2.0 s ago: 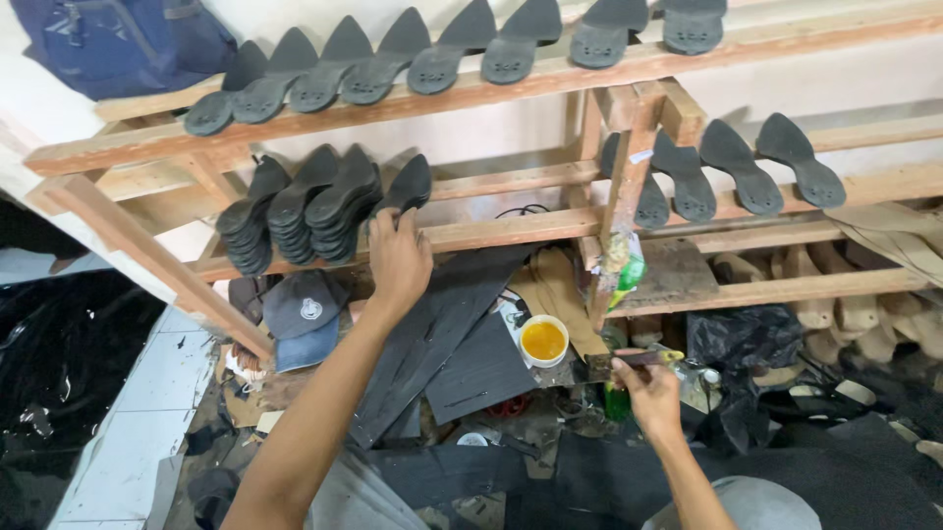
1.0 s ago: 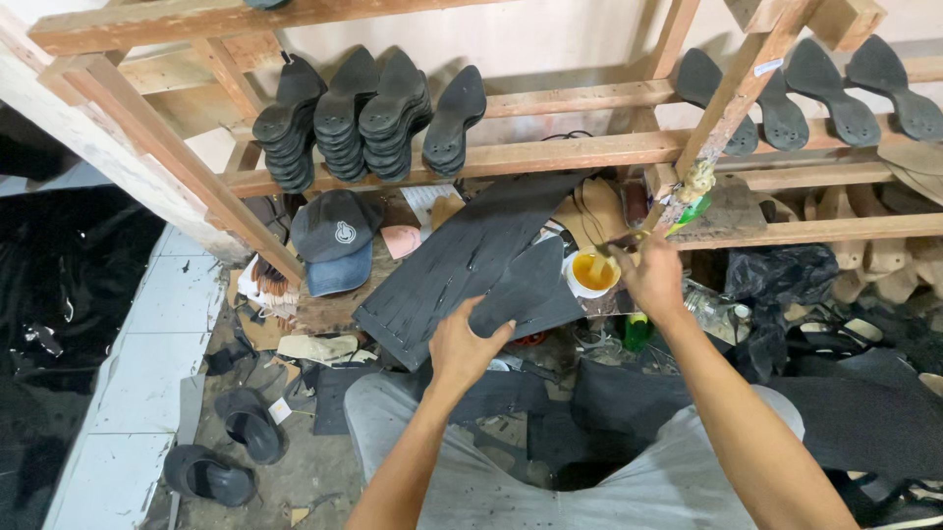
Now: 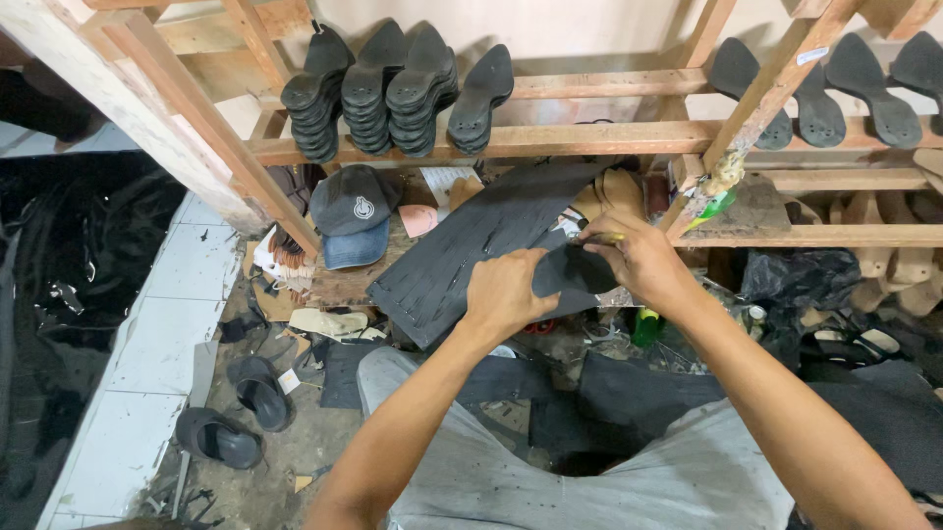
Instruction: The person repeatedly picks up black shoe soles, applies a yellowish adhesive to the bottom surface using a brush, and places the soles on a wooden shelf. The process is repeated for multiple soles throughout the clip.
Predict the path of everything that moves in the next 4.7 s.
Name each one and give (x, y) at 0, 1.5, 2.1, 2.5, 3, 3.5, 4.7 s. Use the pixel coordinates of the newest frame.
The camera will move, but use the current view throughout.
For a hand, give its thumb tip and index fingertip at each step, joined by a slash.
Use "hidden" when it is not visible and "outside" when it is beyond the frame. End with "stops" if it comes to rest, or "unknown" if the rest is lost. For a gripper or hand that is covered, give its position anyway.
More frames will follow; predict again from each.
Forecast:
glue brush: (601, 240) (590, 259) (635, 208) (597, 262) (701, 236) (647, 300) (627, 301)
black shoe sole: (557, 274) (544, 248) (548, 251) (545, 247) (558, 245) outside outside
left hand: (557, 298)/(542, 254) (537, 284)/(514, 244) (534, 285)/(511, 248) (532, 284)/(510, 246) (549, 289)/(514, 243) outside/(925, 122) (495, 131)/(484, 103)
right hand: (596, 251)/(588, 236) (599, 266)/(583, 245) (620, 221)/(624, 210) (610, 265)/(600, 241) (674, 237)/(679, 235) (613, 308)/(618, 288) (617, 307)/(620, 299)

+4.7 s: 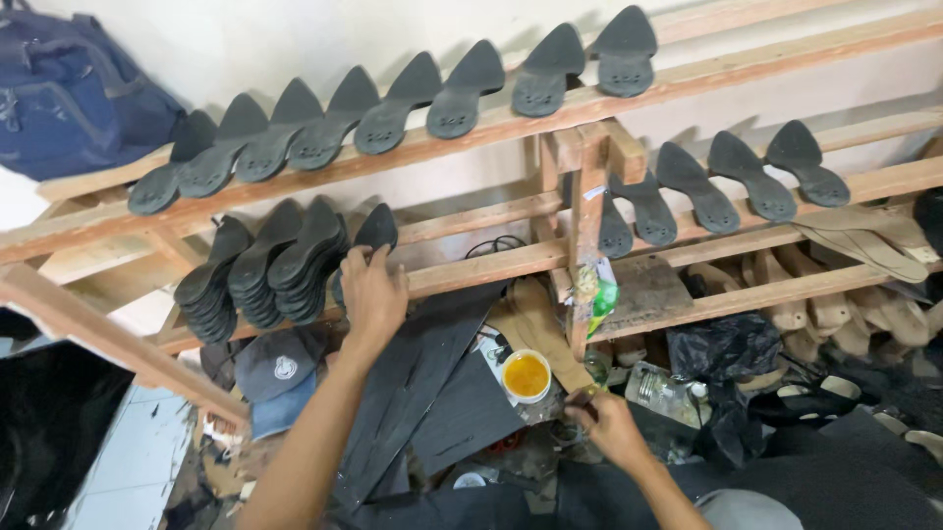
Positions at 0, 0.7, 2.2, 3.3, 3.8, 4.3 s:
glue brush: (578, 400) (552, 357) (535, 352) (535, 341) (530, 328) (540, 342)
black shoe sole: (370, 247) (410, 277) (463, 387) (458, 378) (465, 377) (472, 375)
left hand: (401, 268)/(386, 246) (432, 329)/(405, 295) (472, 418)/(451, 376) (467, 412)/(440, 371) (472, 412)/(446, 371) (477, 409)/(451, 370)
right hand: (569, 409)/(571, 400) (545, 365)/(550, 354) (523, 366)/(530, 358) (528, 353)/(529, 345) (524, 333)/(536, 324) (526, 359)/(531, 351)

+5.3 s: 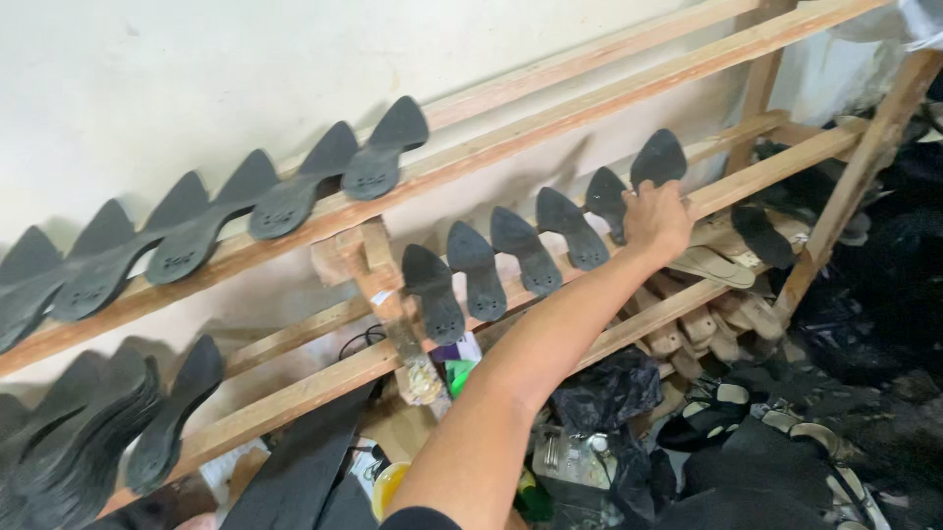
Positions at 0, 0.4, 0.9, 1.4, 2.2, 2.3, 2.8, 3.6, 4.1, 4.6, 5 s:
glue brush: hidden hidden hidden (495, 434) (455, 433) (465, 451) (432, 394) (387, 500) (407, 407) (411, 447) (444, 427)
black shoe sole: (175, 412) (175, 412) (175, 412) (221, 378) outside outside outside (326, 513) (331, 513) (337, 505) (346, 503)
left hand: (693, 205)/(678, 191) (705, 199)/(672, 198) (548, 403)/(551, 384) (259, 382)/(232, 384) outside outside outside outside/(318, 493) outside/(320, 490) outside/(323, 487) outside/(330, 487)
right hand: (469, 494)/(461, 469) (473, 503)/(464, 477) (455, 515)/(451, 484) (487, 449)/(488, 443) (448, 441)/(449, 432) (466, 473)/(471, 456) (409, 423)/(420, 415) (393, 509)/(378, 499) (385, 428)/(388, 413) (407, 476)/(396, 457) (431, 444)/(431, 429)

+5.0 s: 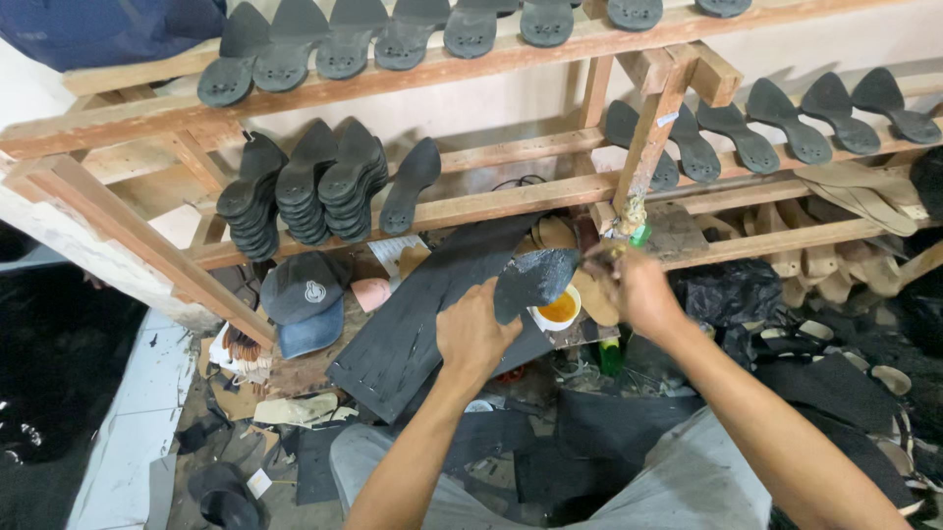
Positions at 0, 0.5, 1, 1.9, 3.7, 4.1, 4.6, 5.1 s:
glue brush: (607, 258) (598, 265) (606, 273) (624, 339) hidden (596, 368) (589, 347) (583, 319)
black shoe sole: (529, 284) (534, 280) (545, 280) (653, 282) (941, 94) (941, 94) (941, 94) hidden
left hand: (519, 320)/(495, 278) (532, 316)/(499, 278) (542, 318)/(507, 280) (619, 340)/(595, 275) (621, 327)/(632, 306) (415, 278)/(407, 252) (450, 198)/(426, 187) (434, 198)/(418, 195)
right hand: (592, 268)/(594, 257) (600, 258)/(595, 240) (611, 286)/(595, 256) (613, 345)/(615, 336) unknown

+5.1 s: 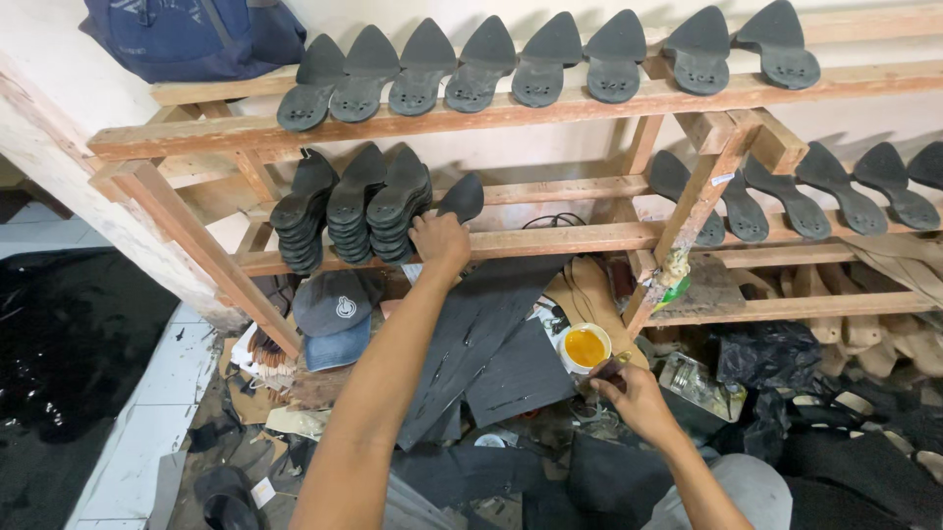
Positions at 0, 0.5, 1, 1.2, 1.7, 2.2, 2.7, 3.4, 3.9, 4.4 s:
glue brush: (607, 367) (594, 336) (607, 332) (609, 331) (577, 304) (560, 330) (564, 286) (585, 301) (614, 278) (601, 328)
black shoe sole: (455, 208) (513, 337) (502, 366) (509, 358) (532, 325) (537, 313) (532, 319) (538, 312) (542, 320) (545, 315)
left hand: (468, 228)/(453, 223) (509, 375)/(478, 342) (499, 411)/(466, 375) (507, 397)/(475, 361) (523, 359)/(504, 319) (521, 352)/(499, 311) (528, 358)/(504, 314) (523, 351)/(495, 310) (527, 355)/(499, 314) (532, 352)/(504, 313)
right hand: (596, 382)/(598, 375) (586, 342)/(589, 334) (600, 343)/(605, 337) (604, 338)/(609, 333) (565, 315)/(563, 297) (567, 336)/(553, 323) (557, 289)/(563, 280) (583, 317)/(573, 299) (596, 292)/(598, 285) (608, 348)/(596, 316)

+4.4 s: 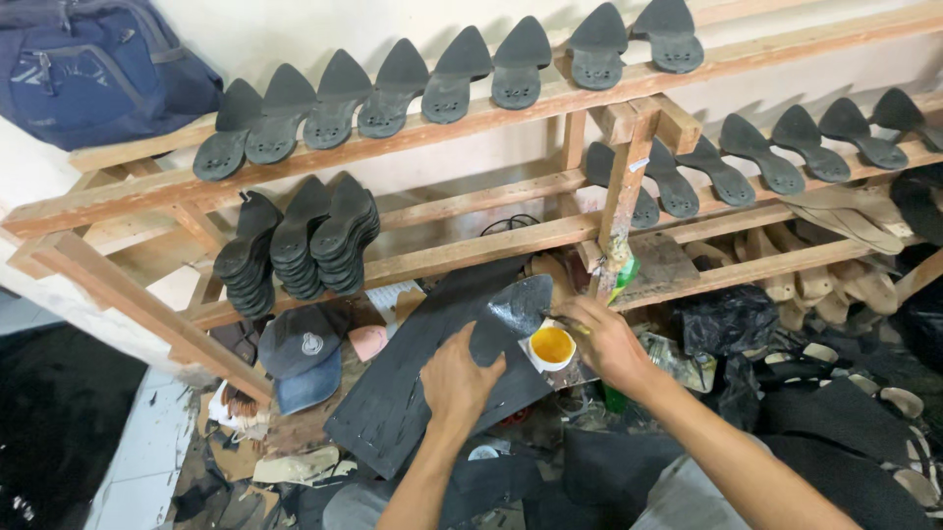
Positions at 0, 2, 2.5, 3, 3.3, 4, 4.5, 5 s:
glue brush: (566, 319) hidden hidden hidden (599, 389) (594, 348) stops
black shoe sole: (508, 317) (936, 114) (917, 110) outside outside hidden hidden hidden
stack of black shoe soles: (342, 221) (342, 221) (342, 221) (342, 221) (342, 221) (353, 207) (355, 206) (440, 213)
left hand: (505, 354)/(473, 321) (923, 179)/(919, 138) (928, 158)/(906, 145) (906, 329)/(924, 292) (579, 378)/(584, 356) (368, 222)/(348, 210) (366, 234)/(350, 210) (440, 243)/(433, 209)

